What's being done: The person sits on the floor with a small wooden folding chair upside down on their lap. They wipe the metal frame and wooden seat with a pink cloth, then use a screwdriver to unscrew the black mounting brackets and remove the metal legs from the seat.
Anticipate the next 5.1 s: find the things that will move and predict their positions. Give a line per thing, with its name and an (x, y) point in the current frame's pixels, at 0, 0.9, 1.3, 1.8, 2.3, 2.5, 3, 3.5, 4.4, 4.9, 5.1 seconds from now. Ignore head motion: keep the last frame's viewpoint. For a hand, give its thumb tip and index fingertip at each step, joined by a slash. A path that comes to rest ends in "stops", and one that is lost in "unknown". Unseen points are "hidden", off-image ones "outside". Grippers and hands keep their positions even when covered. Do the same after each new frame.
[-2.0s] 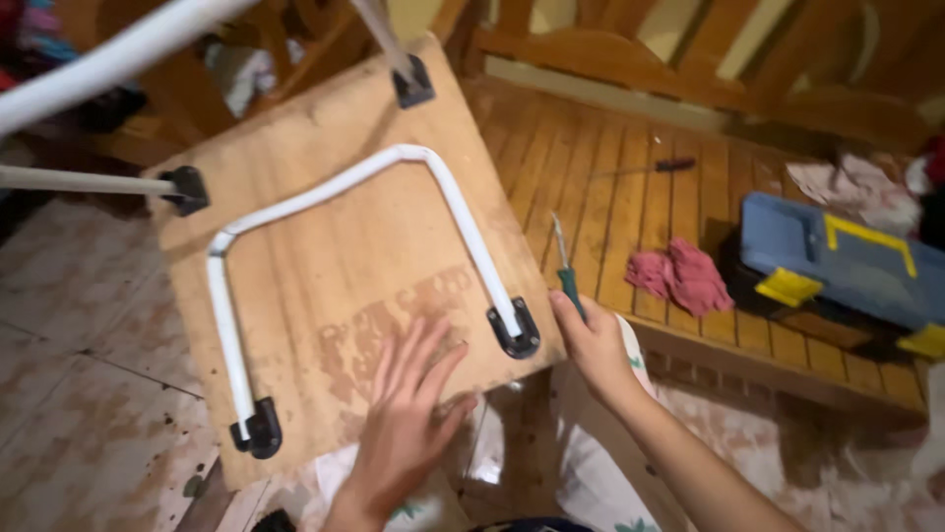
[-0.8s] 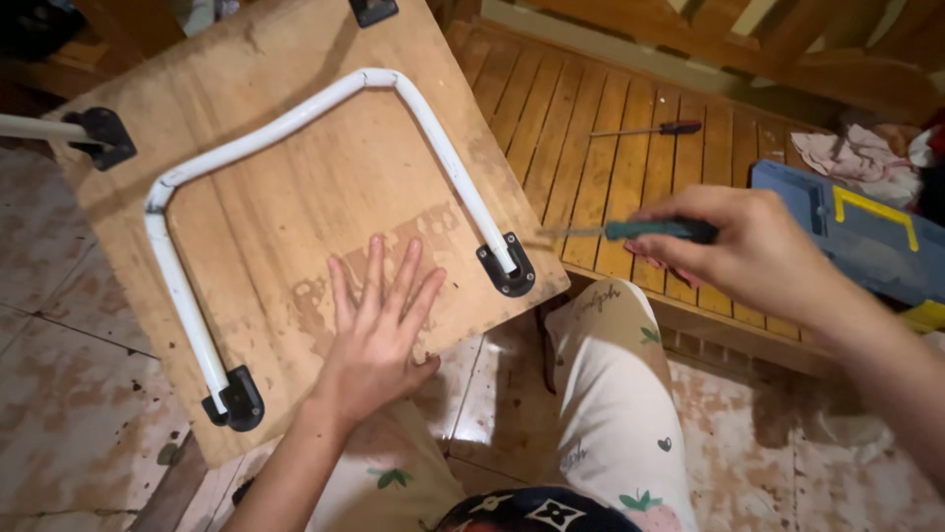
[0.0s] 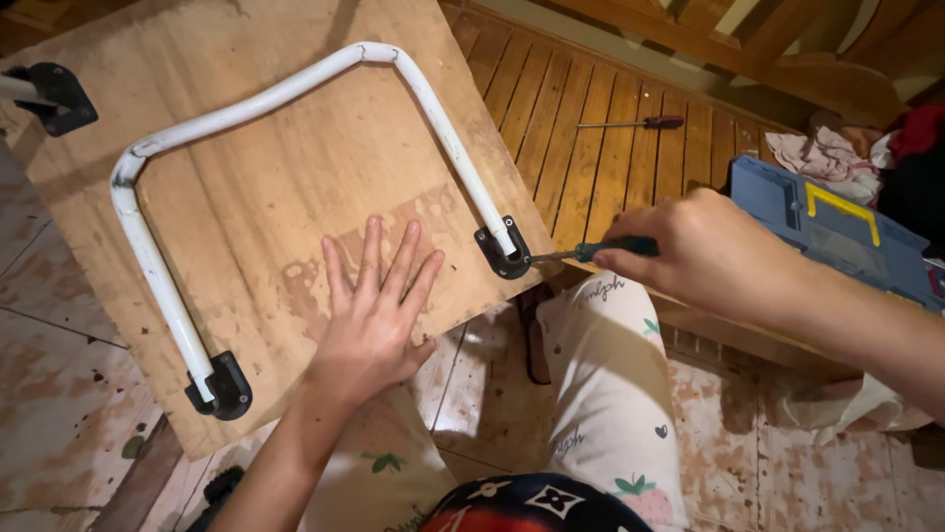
wooden folding chair with white metal legs: (278, 174) (281, 182) (305, 195) (338, 204) (362, 183) (361, 186) (363, 187) (365, 190) (371, 193) (379, 194) (380, 195)
green-handled screwdriver: (591, 251) (572, 254) (601, 257) (617, 318) (647, 303) (622, 311) (621, 310) (652, 315) (626, 319) (615, 323) (616, 328)
left hand: (435, 346)/(438, 252) (438, 347)/(441, 256) (443, 353)/(448, 302) (470, 358)/(483, 336) (518, 327)/(515, 264) (536, 328)/(563, 266) (539, 326)/(565, 269) (611, 334)/(611, 314) (550, 327)/(576, 257) stops
right hand: (615, 265)/(629, 251) (596, 272)/(607, 234) (624, 249)/(629, 240) (648, 307)/(648, 308) (661, 320)/(662, 288) (642, 336)/(649, 312) (649, 320)/(650, 291) (635, 339)/(652, 287) (627, 337)/(630, 313) (626, 331)/(635, 339) (640, 347)/(618, 317)

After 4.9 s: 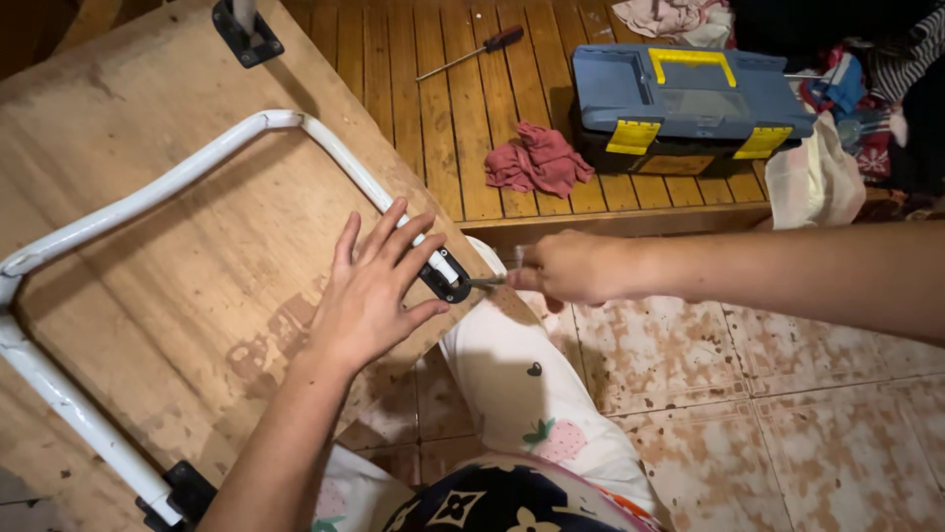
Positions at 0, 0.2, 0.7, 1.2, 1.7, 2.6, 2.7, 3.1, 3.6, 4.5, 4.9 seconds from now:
green-handled screwdriver: (505, 279) (509, 283) (520, 292) (496, 300) (560, 238) (491, 222) (488, 219) (484, 230) (489, 231) (497, 218) (462, 229)
left hand: (444, 313)/(439, 236) (442, 312)/(438, 236) (441, 313)/(437, 237) (440, 312)/(434, 238) (440, 312)/(436, 236) (435, 306)/(415, 224) (435, 308)/(415, 224) (432, 305)/(416, 226) (430, 306)/(417, 229) (433, 258)/(428, 208) (425, 257)/(412, 206)
right hand: (515, 285)/(533, 286) (535, 295)/(502, 275) (500, 302)/(495, 288) (481, 311)/(469, 282) (581, 256)/(576, 238) (524, 210)/(529, 175) (517, 208)/(523, 175) (516, 225)/(507, 195) (493, 186)/(482, 232) (508, 149)/(477, 175) (512, 150)/(476, 165)

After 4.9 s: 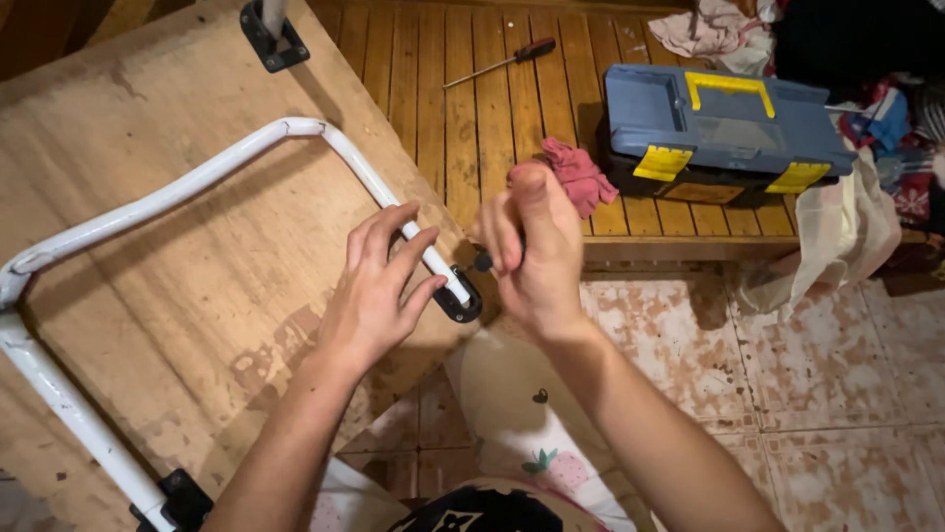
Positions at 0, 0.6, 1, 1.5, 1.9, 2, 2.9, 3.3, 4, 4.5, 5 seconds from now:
green-handled screwdriver: (484, 262) (485, 254) (483, 261) (480, 269) (483, 273) (483, 268) hidden hidden (492, 263) (507, 251) (522, 299)
left hand: (441, 282)/(432, 230) (483, 276)/(476, 244) (473, 268)/(479, 266) (435, 292)/(428, 204) (434, 294)/(425, 212) (435, 295)/(427, 212) (437, 294)/(428, 210) (437, 293)/(427, 212) stops
right hand: (542, 186)/(503, 196) (486, 238)/(516, 238) (530, 277)/(502, 245) (523, 280)/(510, 245) (543, 289)/(536, 266) (533, 286)/(526, 258) (519, 291)/(510, 262) (526, 284)/(516, 255) (506, 259)/(544, 273) (560, 270)/(554, 241) (578, 310)/(535, 272)

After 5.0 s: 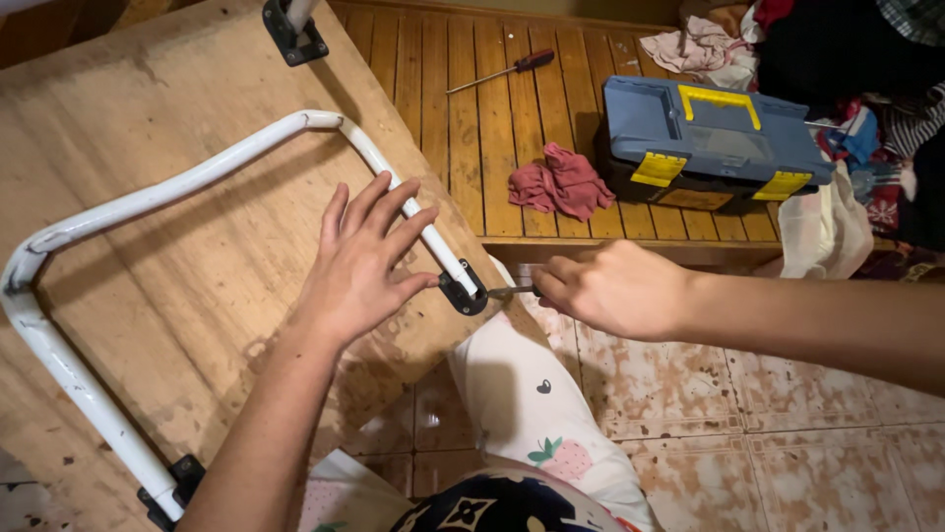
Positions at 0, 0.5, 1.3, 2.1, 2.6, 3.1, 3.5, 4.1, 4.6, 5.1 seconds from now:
wooden folding chair with white metal legs: (201, 262) (207, 255) (206, 256) (217, 251) (216, 256) (210, 257) (204, 254) stops
green-handled screwdriver: (530, 290) (518, 286) (530, 290) (526, 292) (526, 290) (517, 295) (529, 304) (514, 314) (515, 302) (520, 302)
right hand: (584, 300)/(542, 264) (574, 297)/(532, 260) (534, 303)/(544, 281) (538, 301)/(553, 302) (560, 303)/(562, 287) (550, 306)/(548, 286) (570, 327)/(551, 291) (566, 330)/(519, 288) (515, 297)/(529, 317) (531, 304)/(543, 307)

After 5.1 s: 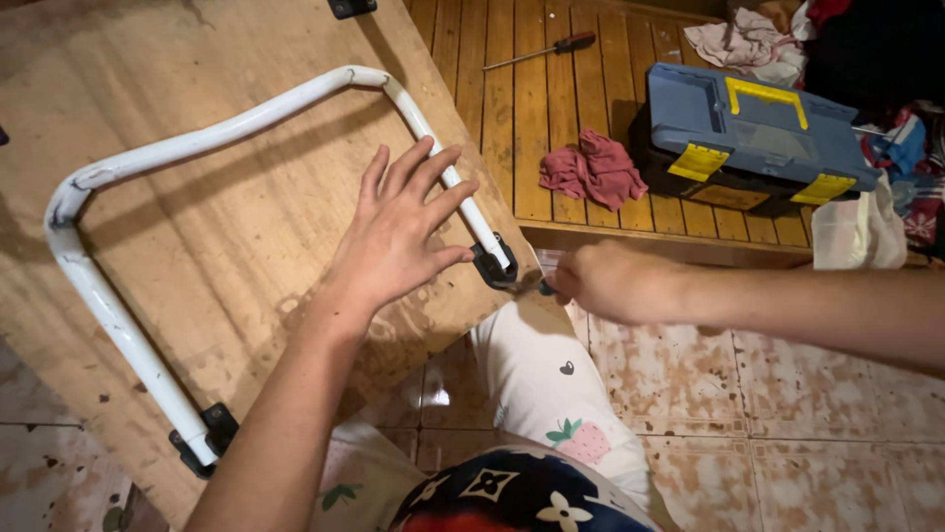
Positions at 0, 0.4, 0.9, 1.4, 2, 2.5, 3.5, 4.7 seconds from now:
green-handled screwdriver: (546, 287) (544, 285) (531, 279) (523, 283) (539, 285) (551, 241) (529, 236) (515, 246)
left hand: (471, 263)/(470, 187) (471, 263)/(472, 187) (468, 264)/(487, 227) (467, 265)/(490, 228) (474, 264)/(490, 214) (469, 268)/(476, 203) stops
right hand: (558, 290)/(569, 294) (549, 289)/(563, 308) (574, 299)/(556, 266) (539, 299)/(551, 300) (537, 286)/(557, 290) (562, 266)/(569, 240) (529, 243)/(549, 234) (563, 253)/(531, 226)

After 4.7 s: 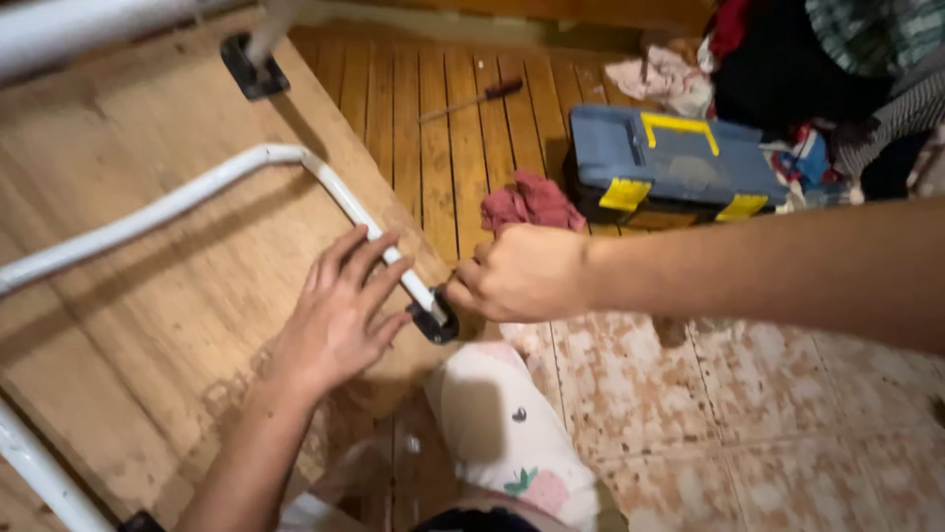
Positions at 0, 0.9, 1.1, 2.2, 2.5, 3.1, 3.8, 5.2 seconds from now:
wooden folding chair with white metal legs: (162, 299) (147, 304) (150, 305) (158, 305) (153, 299) (155, 317) (211, 269) (198, 261)
green-handled screwdriver: (447, 293) (451, 271) (440, 297) (445, 311) (447, 302) (436, 311) (443, 270) (222, 431)
left hand: (407, 317)/(408, 257) (378, 295)/(393, 248) (380, 292)/(393, 250) (384, 296)/(402, 263) (383, 294)/(403, 263) (329, 308)/(333, 271) (78, 492)/(82, 471) (104, 471)/(90, 462)
right hand: (494, 295)/(461, 271) (462, 284)/(466, 258) (465, 307)/(453, 283) (483, 325)/(482, 296) (466, 323)/(483, 309) (456, 324)/(475, 319) (445, 278)/(469, 258) (250, 444)/(215, 404)

